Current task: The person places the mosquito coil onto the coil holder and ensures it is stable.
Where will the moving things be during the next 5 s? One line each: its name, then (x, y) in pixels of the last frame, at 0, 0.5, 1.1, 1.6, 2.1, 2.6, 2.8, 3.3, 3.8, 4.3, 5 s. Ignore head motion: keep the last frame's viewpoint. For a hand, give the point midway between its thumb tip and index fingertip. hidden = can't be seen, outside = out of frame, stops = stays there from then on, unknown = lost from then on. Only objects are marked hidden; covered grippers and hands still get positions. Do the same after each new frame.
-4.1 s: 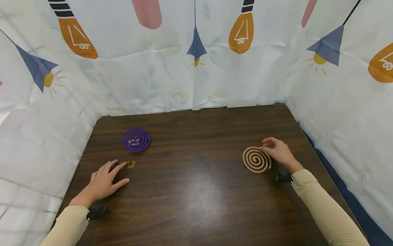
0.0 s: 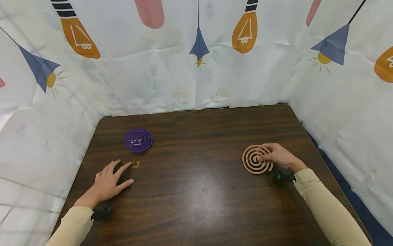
tan spiral mosquito coil: (257, 159) (256, 158) (253, 155) (252, 155) (250, 155) (246, 154) (243, 153) (236, 151) (230, 150) (225, 149) (217, 149)
right hand: (253, 157) (252, 156) (249, 152) (246, 154) (244, 155) (239, 152) (237, 151) (230, 149) (223, 147) (217, 147) (210, 146)

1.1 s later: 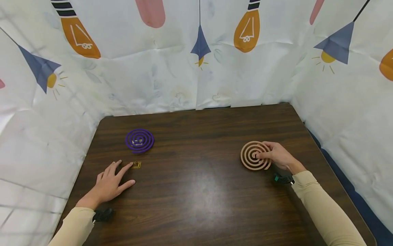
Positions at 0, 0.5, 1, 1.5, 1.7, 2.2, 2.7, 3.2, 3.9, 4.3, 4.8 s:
tan spiral mosquito coil: (255, 156) (254, 155) (252, 155) (248, 154) (245, 154) (238, 151) (231, 150) (226, 150) (219, 149) (214, 148) (207, 148)
right hand: (251, 153) (248, 154) (246, 155) (241, 152) (239, 151) (231, 149) (225, 148) (219, 147) (211, 146) (207, 146) (199, 145)

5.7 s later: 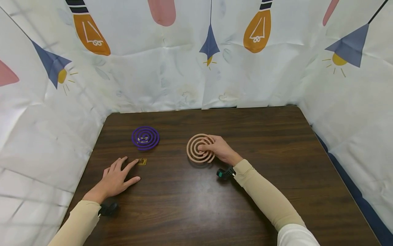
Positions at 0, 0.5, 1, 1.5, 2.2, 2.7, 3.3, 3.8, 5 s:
tan spiral mosquito coil: (201, 148) (194, 148) (187, 149) (181, 150) (174, 152) (170, 153) (165, 155) (161, 156) (154, 158)
right hand: (193, 145) (186, 145) (178, 146) (173, 146) (166, 148) (161, 150) (156, 152) (151, 154) (145, 156)

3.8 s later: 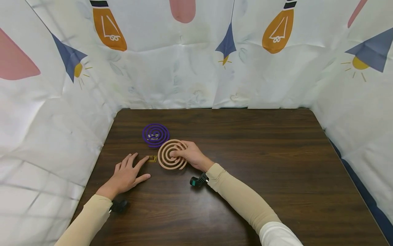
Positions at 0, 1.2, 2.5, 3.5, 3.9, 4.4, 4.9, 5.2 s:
tan spiral mosquito coil: (173, 154) (166, 156) (160, 156) (154, 156) stops
right hand: (163, 152) (157, 154) (151, 152) (145, 154) stops

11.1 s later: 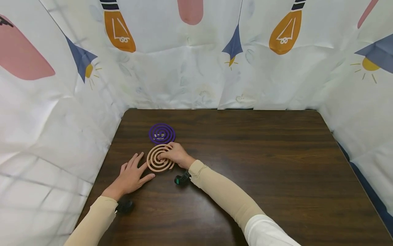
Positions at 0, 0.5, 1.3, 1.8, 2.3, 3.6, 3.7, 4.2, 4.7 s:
right hand: (152, 156) (154, 156) (153, 156) (153, 156) (153, 157) (157, 155) (158, 155) (165, 154) (177, 150)

